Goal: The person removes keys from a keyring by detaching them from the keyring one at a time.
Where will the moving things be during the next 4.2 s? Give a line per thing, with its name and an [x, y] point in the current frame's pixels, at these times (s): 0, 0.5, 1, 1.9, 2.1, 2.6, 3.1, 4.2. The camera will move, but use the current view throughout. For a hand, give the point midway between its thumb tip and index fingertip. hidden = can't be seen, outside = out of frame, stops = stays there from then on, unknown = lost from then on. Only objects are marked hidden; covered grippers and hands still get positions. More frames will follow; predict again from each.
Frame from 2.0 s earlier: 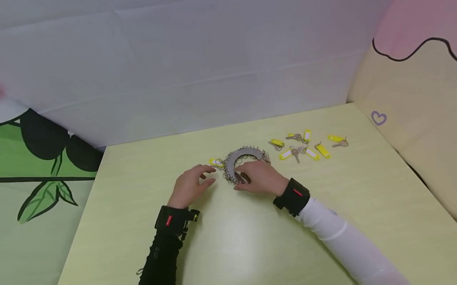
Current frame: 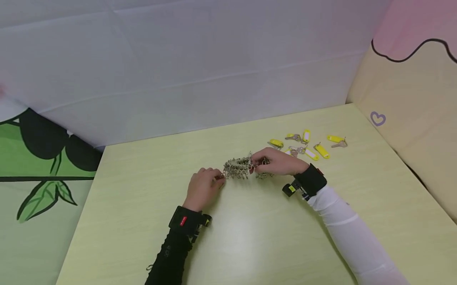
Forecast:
gray metal key organizer disc with many small rings: [244, 166] [248, 160] [251, 162] [254, 163] stops
key with yellow tag: hidden hidden hidden [221, 175] [221, 175] [229, 173] [229, 171] [229, 182]
left hand: [218, 179] [211, 173] [217, 176] [215, 171] [215, 171] [221, 173] [227, 174] [225, 172]
right hand: [253, 168] [249, 173] [248, 179] [227, 171] [222, 174] [224, 167] stops

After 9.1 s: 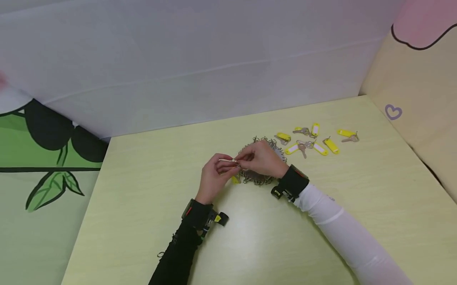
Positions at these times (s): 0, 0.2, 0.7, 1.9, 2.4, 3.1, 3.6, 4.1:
key with yellow tag: [235, 177] [235, 177] [234, 168] [234, 166] [234, 167] [232, 176] stops

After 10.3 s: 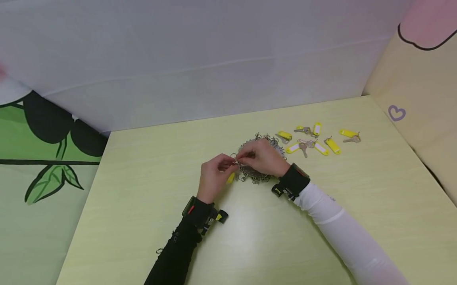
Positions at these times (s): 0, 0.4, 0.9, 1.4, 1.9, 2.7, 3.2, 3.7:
left hand: [232, 164] [231, 163] [228, 163] [228, 164] [226, 164] [231, 163] [217, 159] unknown

